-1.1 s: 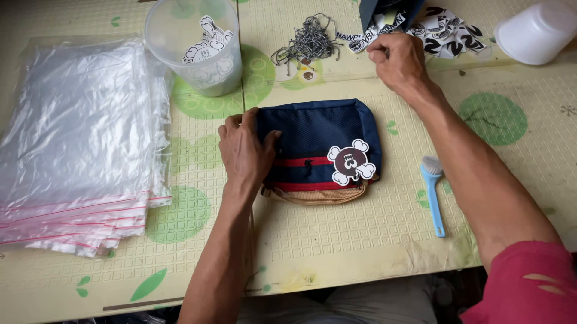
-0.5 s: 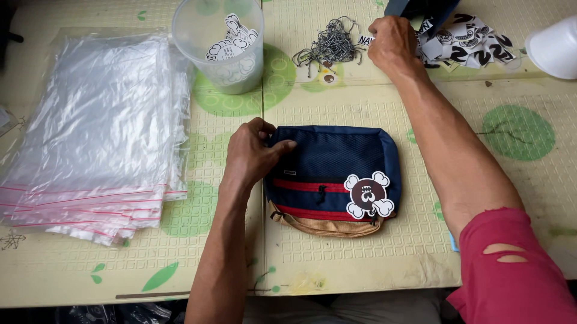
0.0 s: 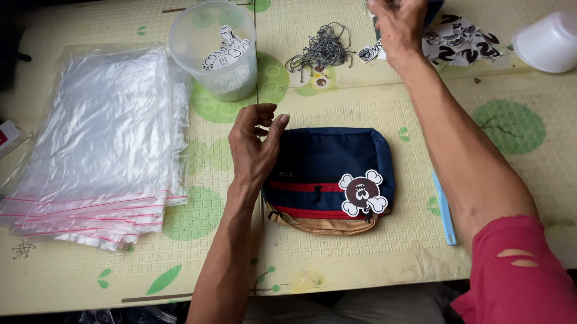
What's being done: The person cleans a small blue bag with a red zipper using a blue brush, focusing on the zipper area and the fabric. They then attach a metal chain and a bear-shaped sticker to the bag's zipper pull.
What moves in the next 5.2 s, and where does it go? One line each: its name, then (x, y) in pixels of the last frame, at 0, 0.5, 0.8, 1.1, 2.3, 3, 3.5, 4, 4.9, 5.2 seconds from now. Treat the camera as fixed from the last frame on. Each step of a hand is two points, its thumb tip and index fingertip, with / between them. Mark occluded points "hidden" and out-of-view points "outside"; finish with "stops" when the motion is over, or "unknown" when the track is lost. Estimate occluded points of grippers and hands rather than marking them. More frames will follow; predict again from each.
white rectangular NAWRI sticker: (347, 87) (326, 152) (327, 149) (329, 147) (330, 149) (331, 156) (329, 157) (319, 162) (311, 166) (306, 169)
left hand: (284, 116)/(275, 109) (314, 144)/(314, 140) (314, 145)/(316, 138) (316, 147)/(316, 137) (315, 146)/(315, 138) (323, 157)/(323, 142) (299, 141)/(297, 134) (278, 153)/(274, 136) (277, 151)/(274, 137) (297, 151)/(295, 137)
right hand: outside (327, 151)/(327, 144) (329, 153)/(331, 140) (333, 150)/(335, 135) (337, 154)/(336, 144) (338, 160)/(335, 147) (335, 163)/(332, 154) (326, 168)/(327, 158) (316, 174)/(315, 161) (314, 163)/(320, 166)

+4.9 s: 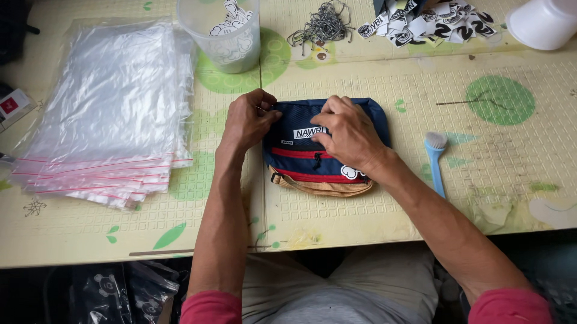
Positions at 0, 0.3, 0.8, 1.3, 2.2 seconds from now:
white rectangular NAWRI sticker: (310, 132) (306, 134) (308, 116) (306, 113) (308, 137)
left hand: (278, 117)/(275, 104) (297, 113)/(295, 100) (299, 104)/(295, 99) (295, 107)/(290, 107) (276, 114)/(272, 103)
right hand: (315, 139)/(314, 126) (313, 127)/(319, 130) (322, 106)/(315, 105) (307, 120)/(310, 111) (358, 129)/(359, 122)

